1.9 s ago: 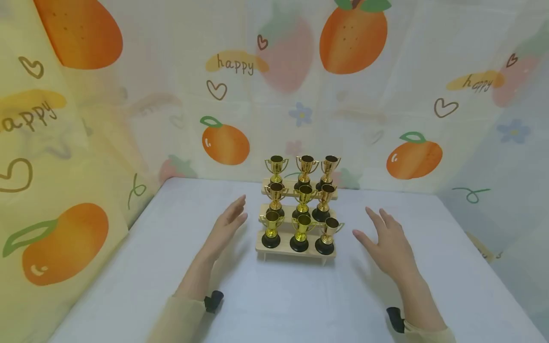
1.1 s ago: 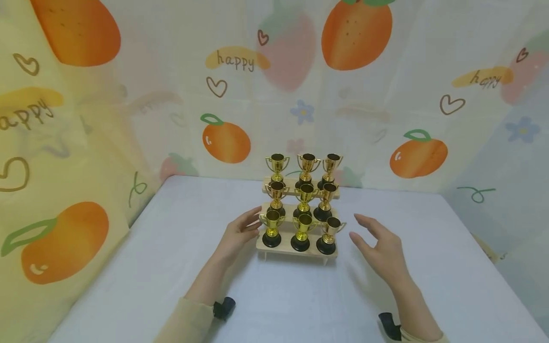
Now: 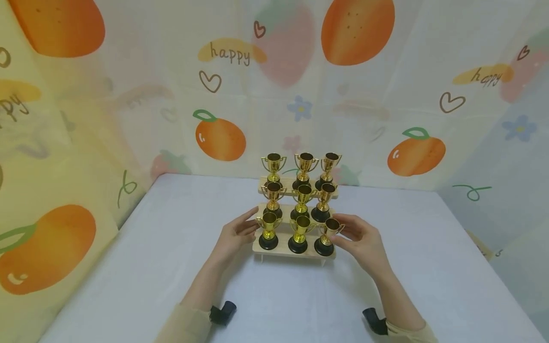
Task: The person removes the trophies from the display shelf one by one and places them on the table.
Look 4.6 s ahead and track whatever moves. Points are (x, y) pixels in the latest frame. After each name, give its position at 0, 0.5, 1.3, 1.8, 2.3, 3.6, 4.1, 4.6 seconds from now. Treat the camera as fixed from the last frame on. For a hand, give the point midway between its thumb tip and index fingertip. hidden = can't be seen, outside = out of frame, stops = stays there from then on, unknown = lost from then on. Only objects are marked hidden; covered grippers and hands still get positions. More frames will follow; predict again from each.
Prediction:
small gold trophy with black base: (328, 237) (327, 237) (329, 237) (331, 237) (351, 231) (347, 204) stops
right hand: (326, 226) (322, 226) (323, 226) (325, 225) (346, 220) (343, 192) stops

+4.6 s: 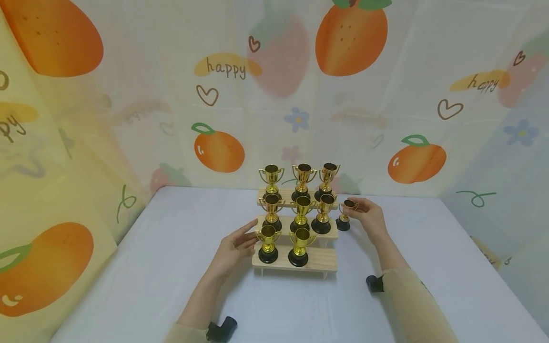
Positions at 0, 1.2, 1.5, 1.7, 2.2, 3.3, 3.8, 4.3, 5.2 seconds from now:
small gold trophy with black base: (299, 247) (299, 247) (299, 247) (299, 247) (299, 247) (300, 247) (300, 248) (310, 248) (340, 245)
right hand: (340, 204) (360, 204) (344, 219) (331, 228) (305, 235) (294, 235) (295, 236) (305, 237) (336, 233)

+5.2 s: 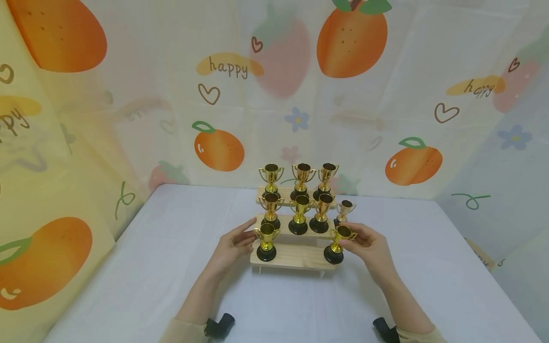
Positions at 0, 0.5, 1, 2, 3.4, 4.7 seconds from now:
small gold trophy with black base: (338, 244) (353, 239) (362, 230) (367, 217) stops
right hand: (334, 232) (349, 227) (358, 219) (364, 205) stops

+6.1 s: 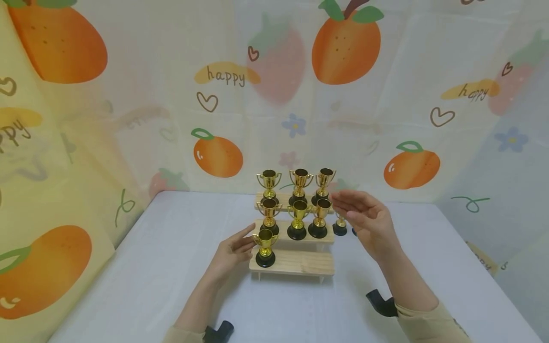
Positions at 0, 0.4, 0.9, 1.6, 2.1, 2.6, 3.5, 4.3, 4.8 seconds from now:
small gold trophy with black base: (265, 248) (265, 248) (265, 248) (265, 248) (265, 248) (265, 248) (271, 251) (293, 253) (309, 253)
right hand: (338, 203) (300, 222) (277, 233) (266, 234) (261, 235) (260, 235) (265, 239) (288, 242) (306, 240)

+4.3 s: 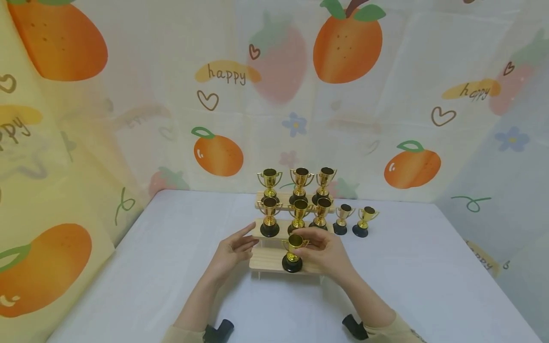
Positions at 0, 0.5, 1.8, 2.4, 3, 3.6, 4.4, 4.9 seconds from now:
small gold trophy with black base: (293, 252) (309, 252) (375, 240) (391, 228) (392, 225) stops
right hand: (289, 242) (306, 239) (375, 228) (391, 216) (391, 212) (387, 211) stops

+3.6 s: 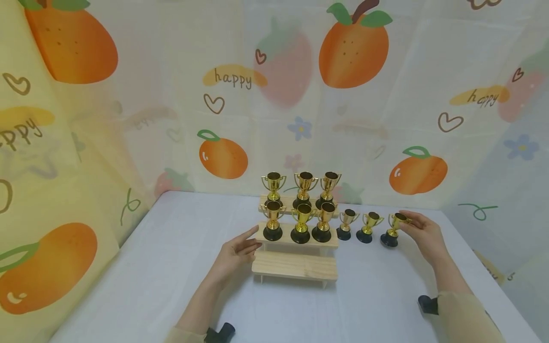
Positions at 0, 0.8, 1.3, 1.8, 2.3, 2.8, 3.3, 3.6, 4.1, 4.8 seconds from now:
right hand: (392, 216) (391, 218) (389, 218) (389, 220) (389, 221) (390, 219) (398, 213) (406, 205) (381, 198) (343, 201)

